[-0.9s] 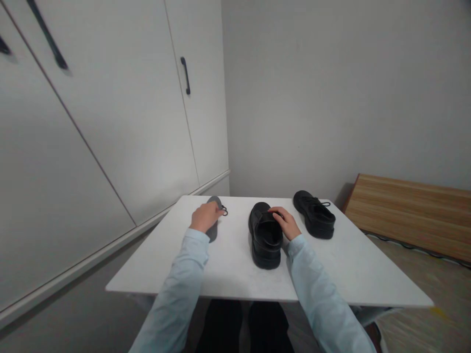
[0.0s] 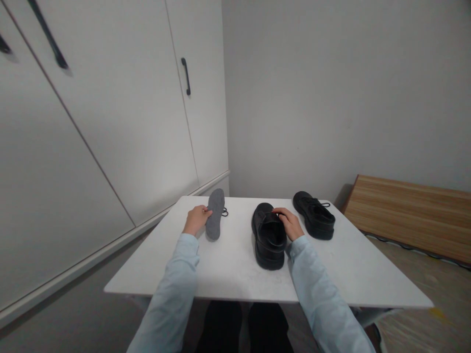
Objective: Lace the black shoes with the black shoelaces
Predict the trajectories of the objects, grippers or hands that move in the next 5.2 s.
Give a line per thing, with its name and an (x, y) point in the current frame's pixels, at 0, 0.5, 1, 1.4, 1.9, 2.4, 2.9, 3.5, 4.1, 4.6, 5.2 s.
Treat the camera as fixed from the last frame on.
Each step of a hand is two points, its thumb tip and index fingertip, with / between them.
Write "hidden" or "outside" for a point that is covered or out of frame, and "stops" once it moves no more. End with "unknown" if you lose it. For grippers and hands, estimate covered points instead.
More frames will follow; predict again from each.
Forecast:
gray insole: (215, 214) (240, 228) (242, 234) (241, 234) (241, 234) (241, 234) (241, 234) (241, 234) (238, 232) stops
black shoelace: (224, 212) (224, 212) (224, 212) (224, 212) (223, 208) (226, 207) (231, 207) (234, 206) (236, 212) stops
left hand: (211, 213)/(209, 214) (237, 229)/(232, 226) (239, 239)/(234, 225) (236, 228)/(230, 219) (226, 207)/(214, 200) (228, 214)/(222, 205) (229, 214)/(228, 203) (230, 211)/(233, 205) (239, 215)/(233, 211) (237, 215)/(233, 213) (230, 208)/(230, 203)
right hand: (280, 216)/(272, 213) (280, 216)/(271, 212) (280, 216)/(271, 213) (280, 216)/(271, 212) (280, 216)/(271, 212) (279, 215)/(271, 212) (278, 215)/(271, 213) (278, 215)/(270, 212) (278, 216)/(270, 212) (277, 217)/(269, 212) (265, 220)/(262, 212)

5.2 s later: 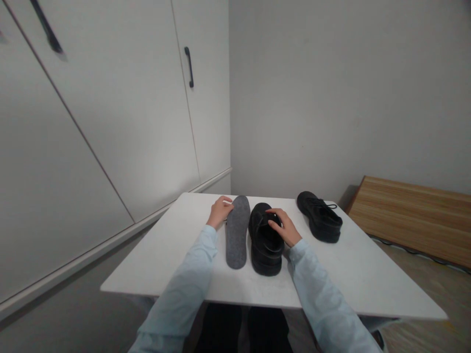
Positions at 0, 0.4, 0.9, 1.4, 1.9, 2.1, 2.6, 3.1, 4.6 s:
black leather shoe: (266, 239) (264, 240) (270, 242) (279, 246) (268, 250) (268, 250) (267, 251) (268, 255) (266, 248)
gray insole: (237, 231) (231, 218) (246, 232) (264, 274) (242, 269) (243, 270) (240, 257) (243, 259) (279, 248)
left hand: (232, 207)/(232, 203) (218, 196)/(219, 185) (235, 204)/(237, 191) (254, 229)/(264, 209) (257, 235)/(281, 216) (255, 236)/(283, 224) (272, 235)/(276, 234) (270, 232)/(274, 238) (298, 227)/(296, 219)

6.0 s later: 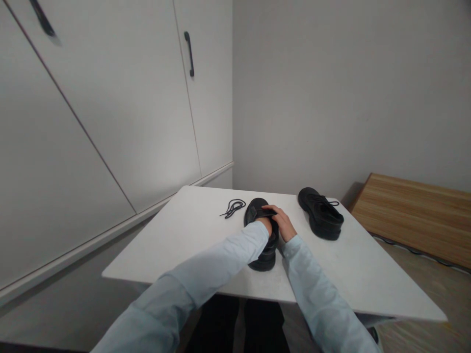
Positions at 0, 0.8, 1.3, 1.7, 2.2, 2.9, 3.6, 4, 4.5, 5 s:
black leather shoe: (265, 241) (261, 241) (261, 232) stops
right hand: (273, 218)/(263, 209) (273, 218)/(263, 209) (273, 217)/(263, 209) (273, 216)/(262, 208) (272, 216)/(262, 209) (272, 218)/(261, 210) (273, 218)/(262, 210) (272, 217)/(261, 209) (268, 210)/(259, 210) (263, 215)/(258, 211)

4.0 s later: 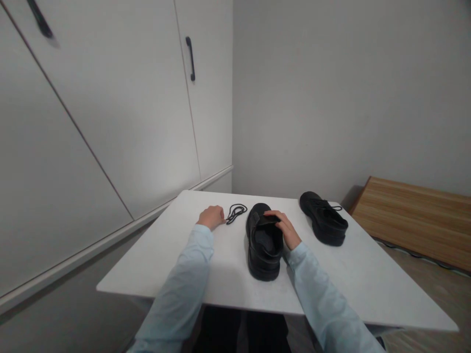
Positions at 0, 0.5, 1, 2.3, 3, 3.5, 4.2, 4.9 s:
left hand: (225, 222)/(223, 219) (227, 201)/(226, 203) (230, 195)/(227, 198) (254, 216)/(253, 214) (256, 214)/(253, 215) (257, 213)/(254, 213) (259, 209)/(261, 211) (263, 205)/(261, 211)
right hand: (277, 224)/(265, 215) (273, 217)/(264, 217) (267, 222)/(262, 217) (262, 214)/(260, 214) (262, 212)/(260, 215) (264, 211)/(261, 213) (265, 207)/(263, 209) (275, 204)/(276, 205)

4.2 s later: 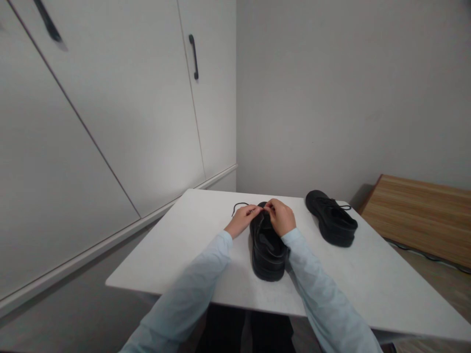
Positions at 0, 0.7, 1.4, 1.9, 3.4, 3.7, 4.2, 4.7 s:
black shoelace: (240, 205) (236, 208) (239, 214) (240, 215) (242, 215) (240, 214) (242, 213) (245, 214)
left hand: (260, 209)/(264, 211) (265, 206)/(263, 211) (278, 216)/(276, 218) (279, 219)/(278, 220) (240, 201)/(237, 201) (232, 214)/(228, 210) (235, 201)/(235, 200) (249, 192)/(251, 192)
right hand: (268, 207)/(265, 210) (277, 205)/(278, 205) (279, 215)/(281, 213) (280, 215)/(283, 214) (279, 218)/(283, 222) (279, 217)/(282, 221) (279, 213)/(284, 217) (279, 211)/(284, 217)

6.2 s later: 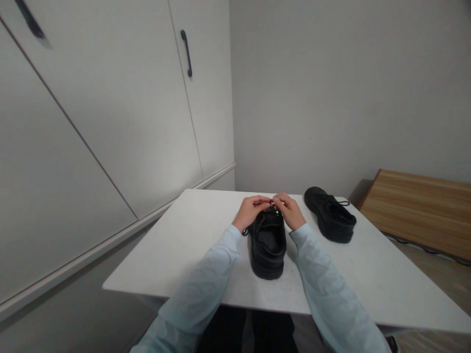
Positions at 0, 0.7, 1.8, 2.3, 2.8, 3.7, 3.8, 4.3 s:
black shoelace: (272, 206) (272, 209) (248, 223) (252, 189) (260, 182) (274, 143) (276, 138) (279, 145)
left hand: (271, 205)/(271, 201) (273, 209)/(271, 205) (270, 200)/(267, 199) (262, 169)/(258, 168) (271, 148)/(266, 147) (287, 67)/(286, 64) (293, 60)/(293, 57) (294, 67)/(296, 64)
right hand: (273, 197)/(275, 208) (272, 198)/(273, 208) (276, 227)/(264, 204) stops

